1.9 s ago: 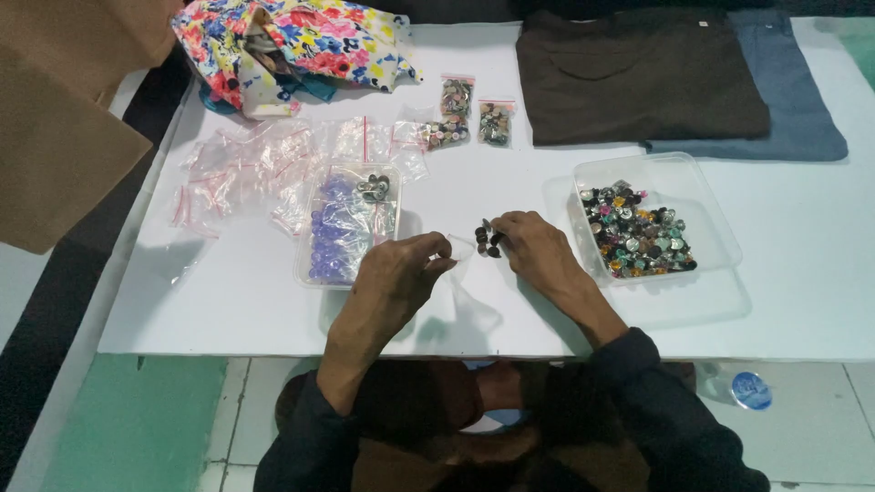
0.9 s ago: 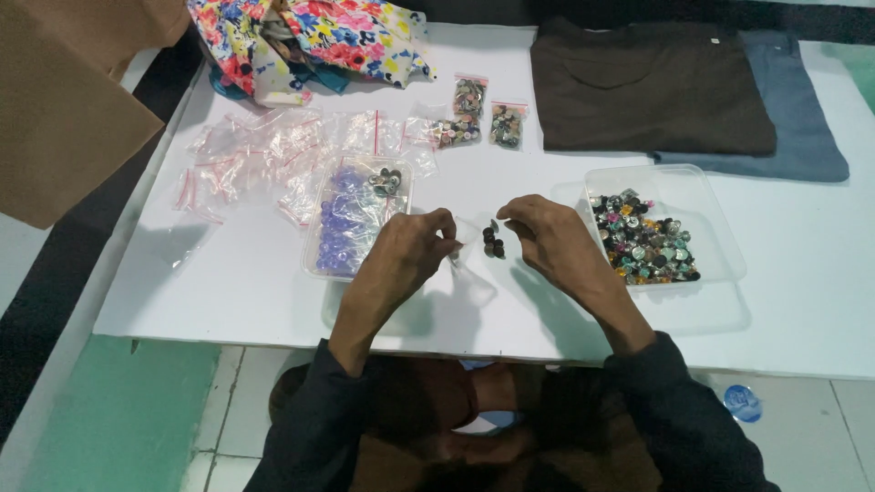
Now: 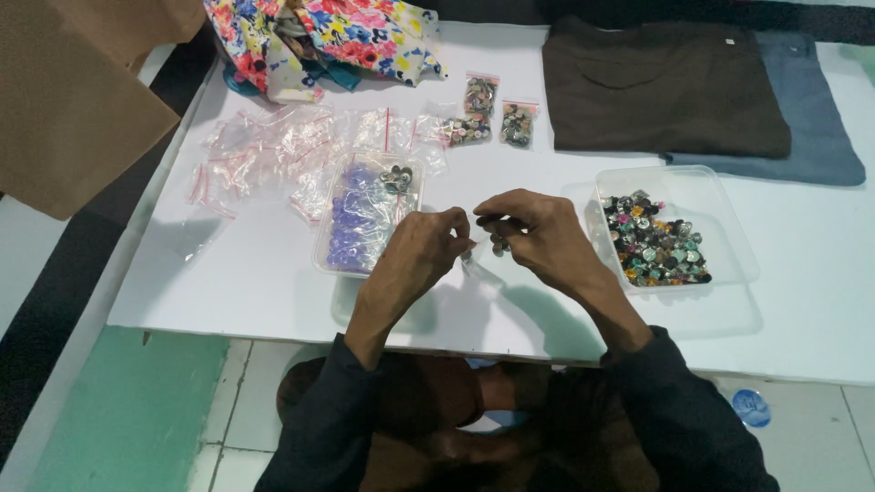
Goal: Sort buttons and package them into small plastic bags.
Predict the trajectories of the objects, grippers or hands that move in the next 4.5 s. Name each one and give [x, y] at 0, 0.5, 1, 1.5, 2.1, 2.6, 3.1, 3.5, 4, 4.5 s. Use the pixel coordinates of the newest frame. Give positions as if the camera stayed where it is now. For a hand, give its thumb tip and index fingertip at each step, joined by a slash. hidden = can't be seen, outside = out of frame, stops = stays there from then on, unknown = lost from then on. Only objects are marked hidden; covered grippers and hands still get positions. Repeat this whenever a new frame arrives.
small clear zip bag: [474, 245] [472, 237] [479, 239] [466, 235] [463, 236] [471, 238] [473, 230] [488, 232] [496, 255] [498, 267]
bunch of dark buttons: [499, 246] [498, 247] [502, 230] hidden hidden hidden hidden hidden [497, 269] [499, 275]
left hand: [466, 242]/[465, 240] [462, 241]/[461, 238] [469, 244]/[468, 240] [457, 239]/[456, 236] [455, 244]/[454, 243] [470, 248]/[467, 244] [474, 238]/[469, 234] [493, 244]/[488, 241] [499, 255]/[485, 243] [503, 256]/[495, 251]
right hand: [492, 224]/[476, 209] [509, 251]/[500, 239] [513, 228]/[502, 217] [493, 266]/[491, 247] [495, 234]/[491, 221] [483, 226]/[469, 210] [487, 242]/[477, 211] [502, 239]/[490, 229] [516, 254]/[519, 211] [514, 248]/[510, 241]

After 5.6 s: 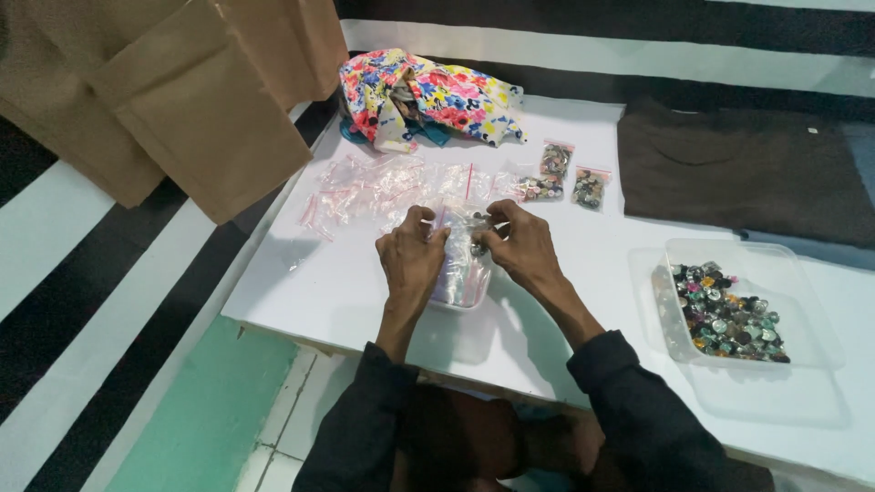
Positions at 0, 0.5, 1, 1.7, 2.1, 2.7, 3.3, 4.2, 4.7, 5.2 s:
left hand: [445, 231]/[433, 219] [443, 262]/[451, 232] [443, 245]/[451, 231] [667, 282]/[678, 272] [721, 303]/[734, 302] [720, 317]/[719, 320] [745, 291]/[766, 290] [567, 279]/[574, 274] [577, 282]/[574, 263] [729, 317]/[739, 310]
right hand: [480, 235]/[487, 211] [469, 266]/[471, 240] [470, 263]/[470, 236] [754, 272]/[744, 262] [758, 313]/[744, 304] [753, 313]/[748, 306] [784, 289]/[773, 275] [582, 282]/[578, 275] [596, 284]/[600, 264] [773, 315]/[774, 310]

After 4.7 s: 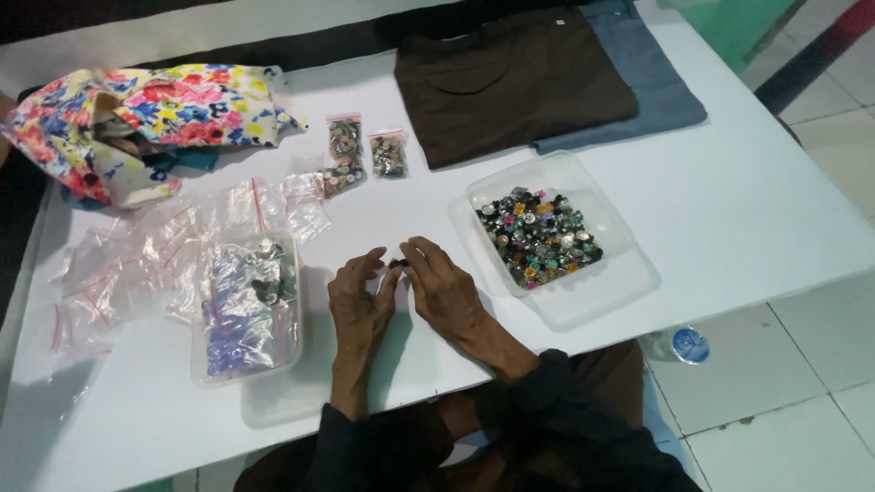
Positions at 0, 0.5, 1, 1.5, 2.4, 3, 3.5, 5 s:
left hand: [396, 268]/[385, 251] [526, 244]/[531, 233] [532, 248]/[538, 243] [526, 250]/[539, 253] [534, 236]/[533, 211] [549, 226]/[547, 204] [551, 222]/[554, 209] [546, 223]/[550, 213]
right hand: [407, 267]/[401, 246] [570, 214]/[569, 210] [546, 202]/[537, 202] [566, 193]/[558, 192] [567, 211]/[551, 204] [557, 212]/[545, 207] [552, 209]/[548, 234] [573, 211]/[561, 198]

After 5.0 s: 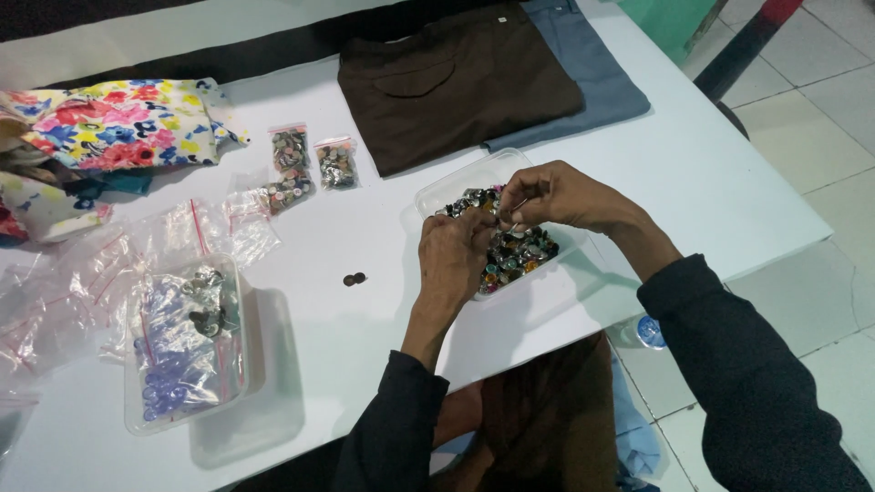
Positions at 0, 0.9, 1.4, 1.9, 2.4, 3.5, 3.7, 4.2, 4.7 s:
dark round button: hidden hidden hidden hidden [376, 283] [342, 300] [342, 299] stops
dark round button: hidden hidden hidden hidden [410, 287] [356, 289] [358, 289] stops
left hand: [489, 234]/[492, 223] [488, 236]/[492, 227] [490, 236]/[492, 223] [494, 232]/[500, 222] [378, 292]/[377, 282] [347, 304]/[341, 290] [345, 304]/[338, 291] [349, 305]/[335, 290] [398, 283]/[389, 272]
right hand: [511, 221]/[499, 208] [530, 224]/[531, 225] [518, 218]/[513, 220] [510, 229]/[502, 225] [420, 292]/[411, 289] [368, 292]/[364, 278] [370, 291]/[366, 279] [370, 291]/[371, 268] [494, 232]/[483, 228]

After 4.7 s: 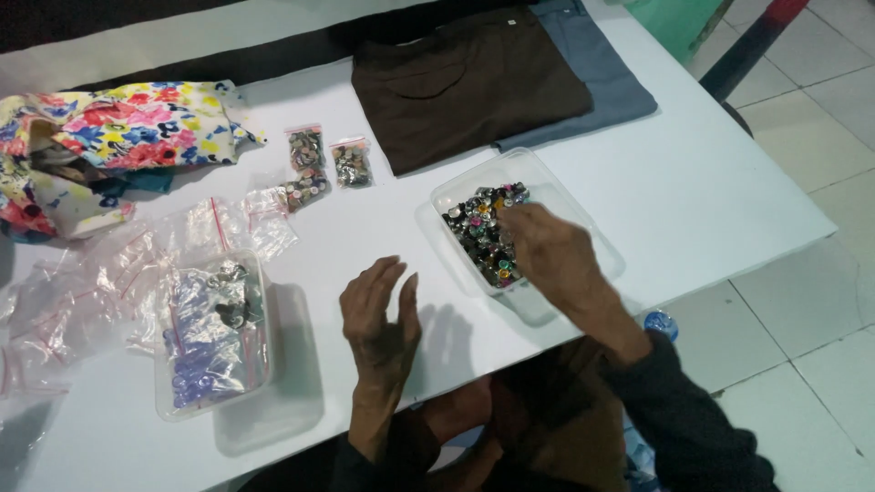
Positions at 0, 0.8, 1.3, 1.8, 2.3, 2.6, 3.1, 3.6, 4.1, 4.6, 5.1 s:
dark round button: hidden hidden hidden hidden hidden hidden hidden hidden hidden [398, 290] [379, 285]
dark round button: hidden hidden hidden hidden hidden hidden hidden hidden hidden [418, 281] [390, 279]
left hand: [414, 279]/[405, 268] [495, 247]/[505, 234] [494, 237]/[500, 209] [492, 244]/[503, 223] [500, 218]/[498, 198] [490, 208]/[490, 195] [498, 201]/[501, 188] [496, 208]/[491, 199] [517, 213]/[511, 200] [397, 293]/[389, 284] [374, 291]/[371, 283]
right hand: [509, 228]/[498, 224] [527, 228]/[528, 232] [531, 204]/[517, 207] [528, 221]/[524, 218] [514, 200]/[505, 206] [513, 211]/[505, 207] [513, 197]/[499, 187] [509, 199]/[496, 184] [515, 205]/[503, 190] [420, 284]/[413, 276] [392, 280]/[384, 279]

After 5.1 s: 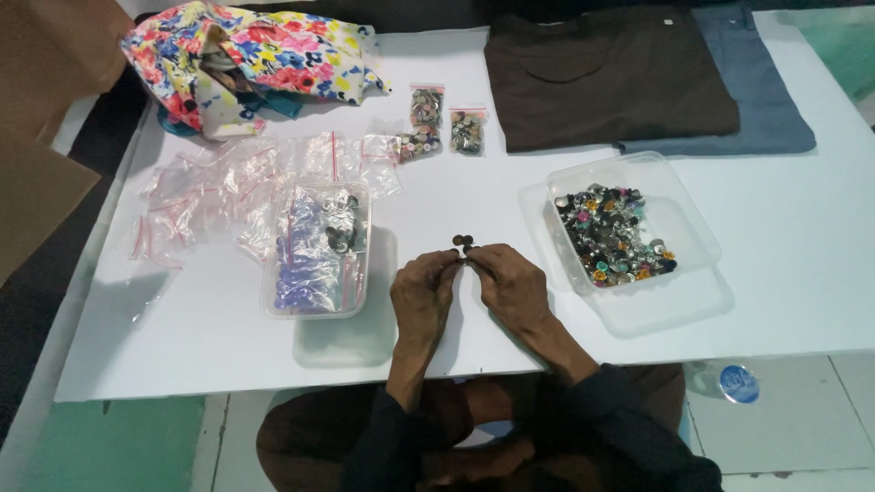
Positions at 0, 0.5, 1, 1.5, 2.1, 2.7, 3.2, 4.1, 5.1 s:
dark round button: hidden hidden hidden hidden hidden hidden [486, 279] [443, 275] [431, 272]
dark round button: hidden hidden hidden hidden hidden hidden [522, 281] [455, 272] [439, 271]
left hand: [456, 265]/[455, 257] [464, 264]/[455, 251] [594, 227]/[617, 211] [603, 229]/[619, 207] [626, 224]/[630, 201] [627, 218]/[641, 207] [483, 284]/[484, 282] [437, 287]/[432, 268] [213, 255]/[208, 235]
right hand: [476, 260]/[469, 257] [500, 284]/[495, 270] [635, 220]/[628, 215] [638, 226]/[628, 223] [651, 208]/[633, 216] [652, 229]/[643, 211] [530, 287]/[523, 283] [462, 276]/[468, 265] [238, 306]/[226, 271]

